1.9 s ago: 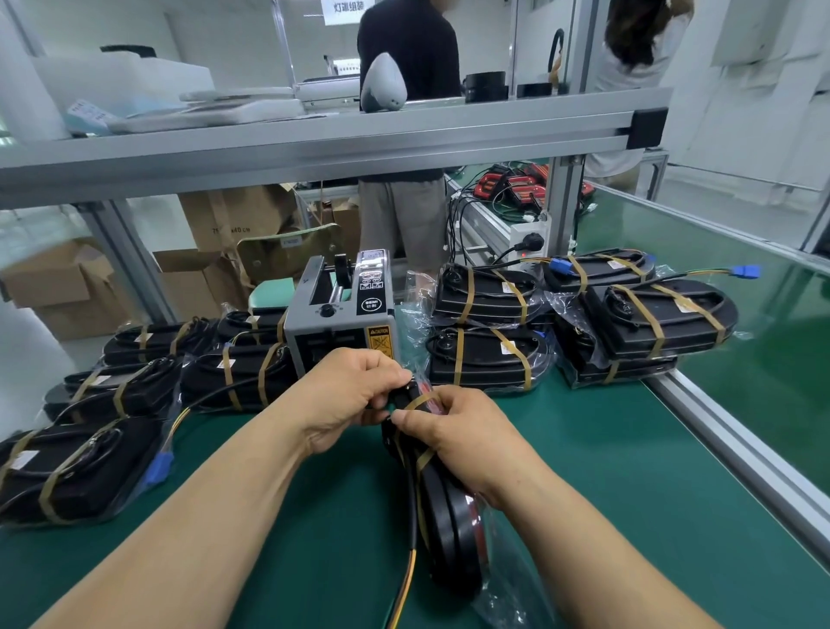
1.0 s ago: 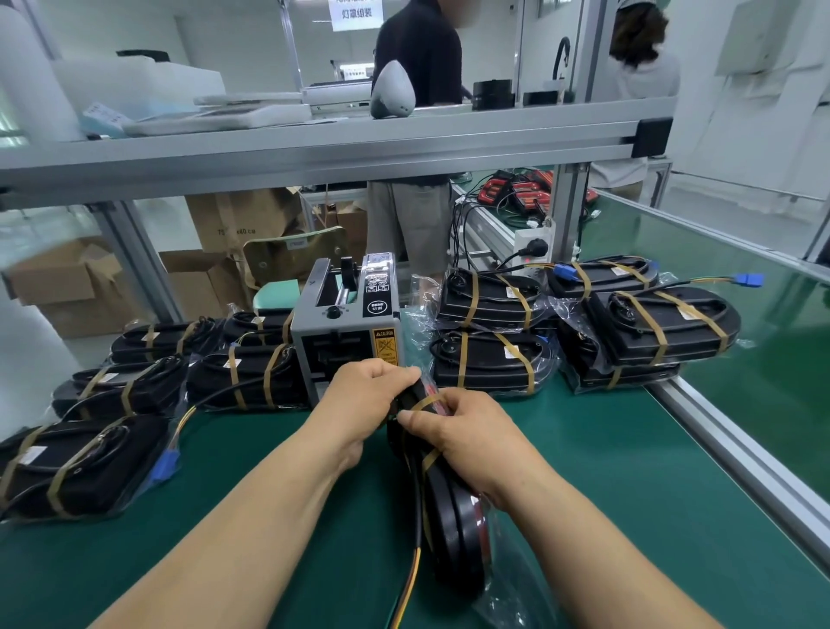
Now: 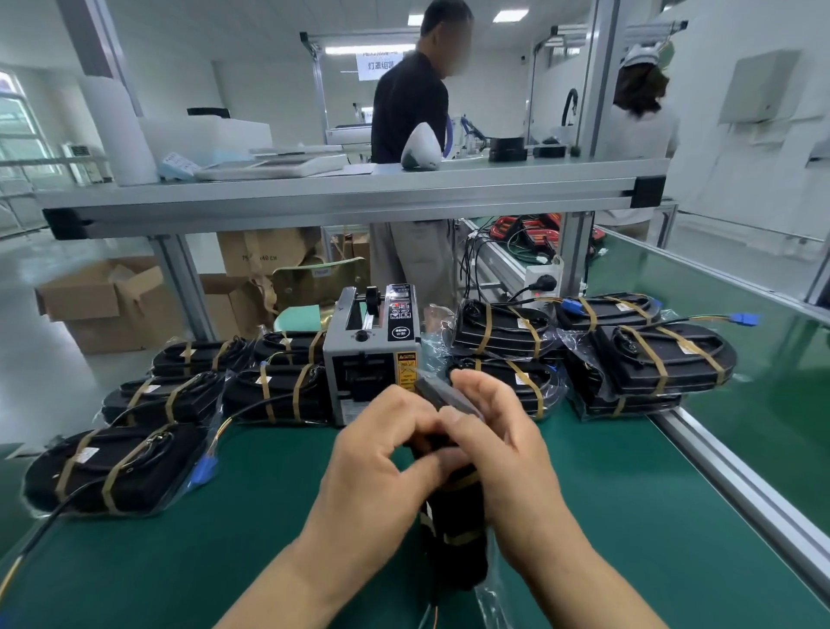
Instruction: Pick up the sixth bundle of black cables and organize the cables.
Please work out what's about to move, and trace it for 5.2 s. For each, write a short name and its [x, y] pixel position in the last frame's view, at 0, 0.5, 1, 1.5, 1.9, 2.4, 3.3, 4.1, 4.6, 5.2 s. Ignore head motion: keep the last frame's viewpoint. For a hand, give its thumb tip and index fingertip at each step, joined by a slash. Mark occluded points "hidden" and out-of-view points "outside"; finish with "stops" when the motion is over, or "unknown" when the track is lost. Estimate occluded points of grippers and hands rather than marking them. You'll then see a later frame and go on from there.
black banded unit with cable: [453, 490] [467, 453] [468, 452] [482, 460] [478, 467] [476, 466] [482, 468] [472, 446] [432, 472] [439, 473]
left hand: [466, 452]/[466, 436] [388, 388]/[401, 397] [361, 371]/[365, 372] [457, 380]/[446, 394] [483, 406]/[473, 417] [477, 406]/[466, 421] [476, 426]/[464, 417] [473, 431]/[463, 392] [448, 533]/[441, 450] [357, 391]/[366, 396]
right hand: [445, 427]/[449, 377] [512, 386]/[477, 371] [536, 387]/[476, 367] [554, 406]/[496, 385] [547, 409]/[496, 383] [541, 408]/[490, 388] [541, 413]/[490, 391] [452, 435]/[460, 374] [470, 455]/[457, 423] [498, 456]/[466, 424]

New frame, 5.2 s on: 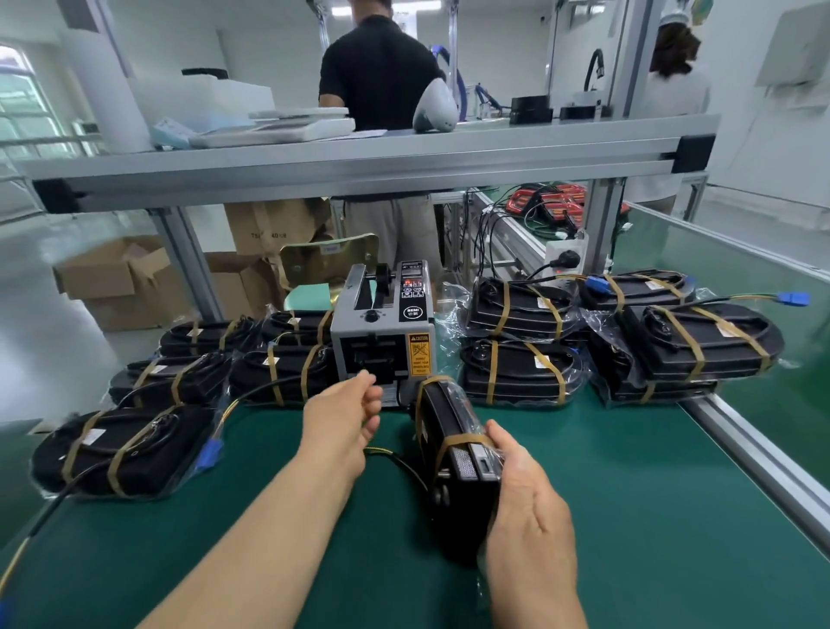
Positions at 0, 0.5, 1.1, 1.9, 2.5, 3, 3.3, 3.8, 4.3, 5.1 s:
left hand: [367, 375]/[376, 380] [372, 352]/[371, 355] [488, 458]/[478, 472] [487, 458]/[466, 467] [487, 476]/[463, 456] [474, 482]/[455, 456] [471, 487]/[450, 458] [374, 367]/[382, 374] [374, 352]/[375, 352] [445, 381]/[435, 389]
right hand: [522, 451]/[485, 414] [523, 449]/[481, 415] [507, 442]/[483, 415] [508, 446]/[475, 417] [508, 437]/[475, 419] [421, 397]/[448, 385] [425, 370]/[443, 384] [447, 364]/[466, 392] stops

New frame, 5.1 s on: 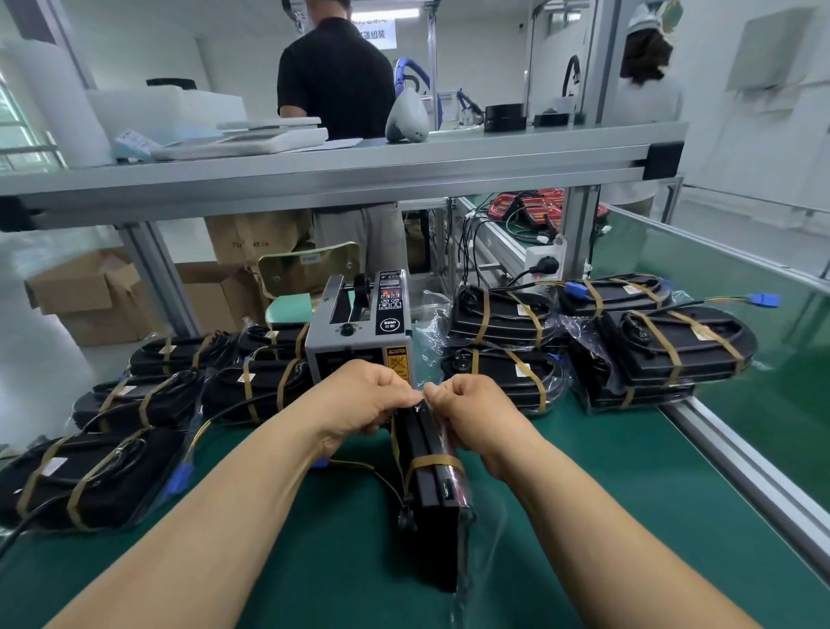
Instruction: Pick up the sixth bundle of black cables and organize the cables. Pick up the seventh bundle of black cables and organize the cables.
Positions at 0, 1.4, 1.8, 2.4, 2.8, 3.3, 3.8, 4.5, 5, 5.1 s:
black banded unit with cable: [432, 486] [433, 485] [427, 479] [387, 459] [217, 358] [254, 298] [285, 325] [278, 326] [266, 319] [266, 319]
left hand: [421, 396]/[411, 405] [427, 409]/[414, 391] [418, 412]/[398, 393] [264, 450]/[253, 436] [78, 370]/[116, 390] [176, 295]/[180, 298] [227, 315]/[230, 318] [223, 302]/[205, 307] [421, 278]/[421, 272] [507, 274]/[499, 270]
right hand: [422, 382]/[436, 408] [423, 383]/[434, 407] [429, 469]/[427, 413] [375, 498]/[373, 428] [207, 334]/[232, 330] [227, 311]/[276, 273] [258, 333]/[290, 297] [230, 349]/[263, 305] [455, 336]/[463, 287] [574, 312]/[581, 270]

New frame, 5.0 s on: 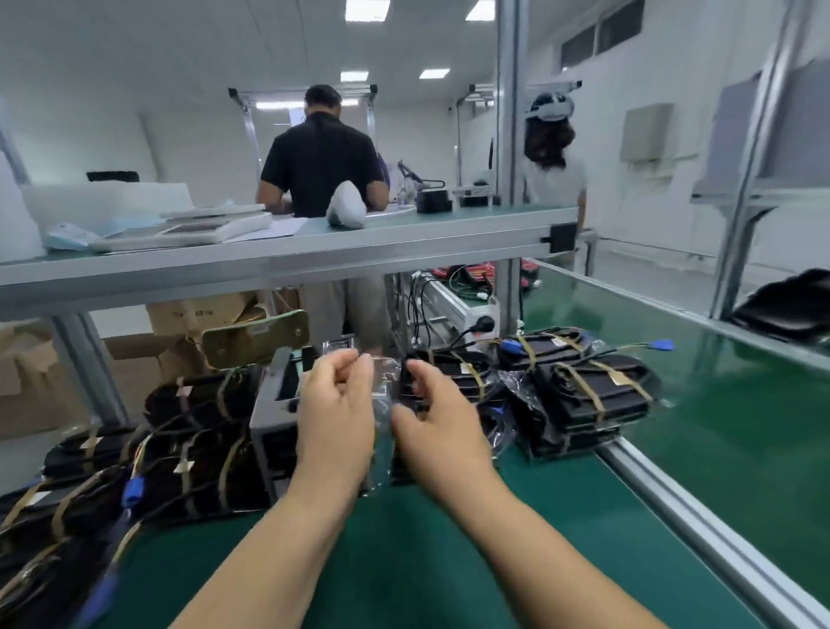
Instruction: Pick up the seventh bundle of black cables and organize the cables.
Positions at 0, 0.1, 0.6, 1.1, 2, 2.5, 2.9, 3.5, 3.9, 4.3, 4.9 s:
black banded unit with cable: [597, 389] [597, 389] [557, 394] [562, 391] [431, 567] [430, 570] [423, 566] [415, 578] [403, 590] [438, 532] [433, 530]
left hand: [360, 355]/[361, 349] [439, 344]/[433, 340] [573, 352]/[533, 344] [573, 383]/[536, 363] [306, 510]/[341, 494] [420, 598]/[422, 594] [348, 492]/[336, 467] [381, 528]/[402, 450] [415, 486]/[408, 495] [274, 393]/[285, 393] [302, 443]/[303, 453]
right hand: [396, 407]/[401, 359] [500, 374]/[504, 335] [643, 361]/[666, 346] [613, 368]/[625, 398] [409, 594]/[416, 500] [418, 532]/[398, 494] [399, 616]/[389, 484] [402, 611]/[378, 493] [390, 627]/[357, 511] [400, 567]/[401, 461] [387, 551]/[396, 454]

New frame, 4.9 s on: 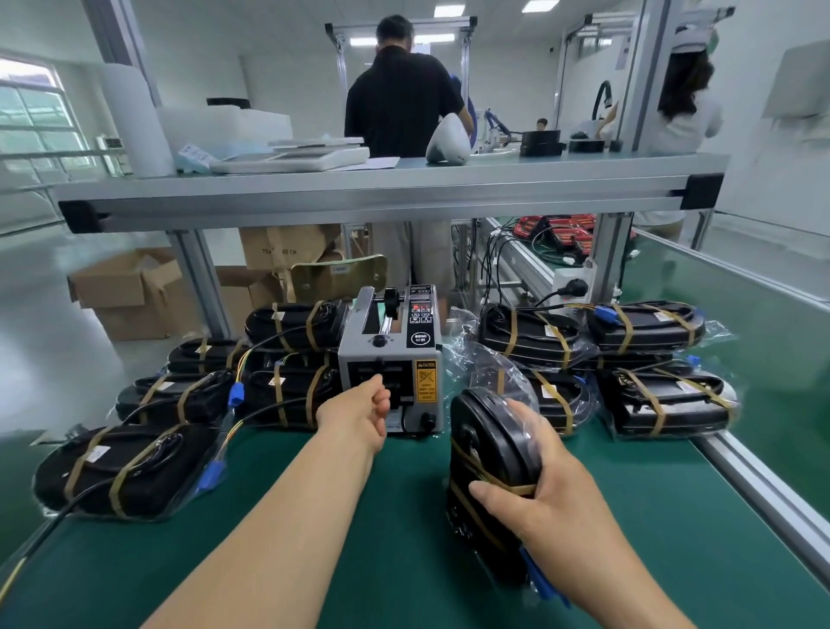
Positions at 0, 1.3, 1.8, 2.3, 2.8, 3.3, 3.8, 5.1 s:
black banded unit with cable: [494, 482] [476, 489] [473, 492] [471, 493] [471, 490] [470, 491] [470, 491] [459, 462]
left hand: [383, 377]/[385, 386] [461, 406]/[448, 429] [459, 418]/[448, 430] [451, 422]/[443, 430] [452, 406]/[432, 435] [444, 405]/[437, 426] [454, 409]/[441, 428] [463, 434]/[452, 387]
right hand: [468, 488]/[487, 399] [455, 514]/[454, 418] [454, 518]/[450, 424] [448, 523]/[450, 420] [451, 520]/[455, 417] [451, 518]/[455, 416] [452, 520]/[454, 420] [429, 514]/[456, 405]

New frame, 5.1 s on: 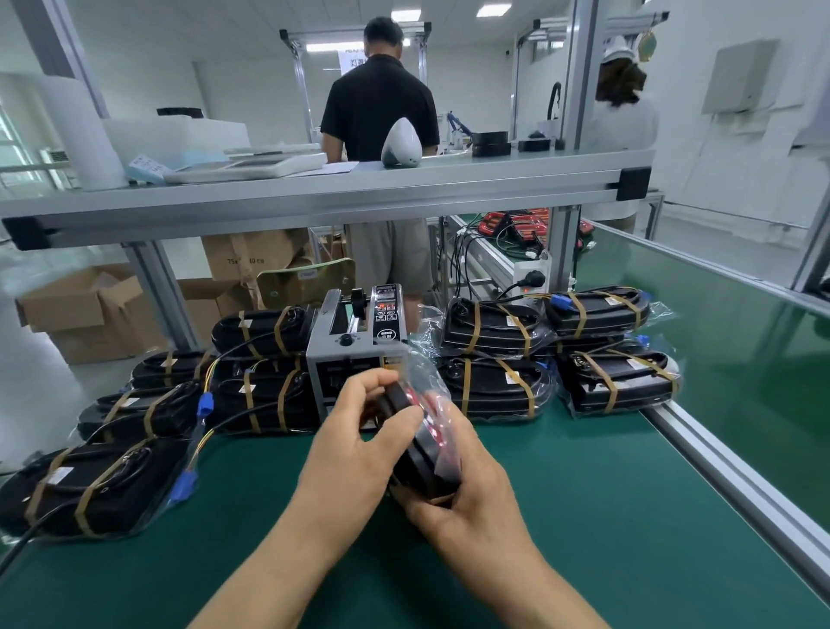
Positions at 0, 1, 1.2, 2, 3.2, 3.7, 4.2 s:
black banded unit with cable: [421, 444] [409, 495] [407, 492] [421, 487] stops
left hand: [421, 415]/[411, 375] [446, 569]/[424, 464] [445, 574]/[429, 487] [352, 375]/[357, 377] [427, 463]/[424, 480] [428, 462]/[426, 474] [429, 460]/[427, 470]
right hand: [398, 496]/[418, 391] [451, 473]/[429, 450] [430, 484]/[424, 458] [466, 490]/[450, 444] [442, 494]/[440, 462] stops

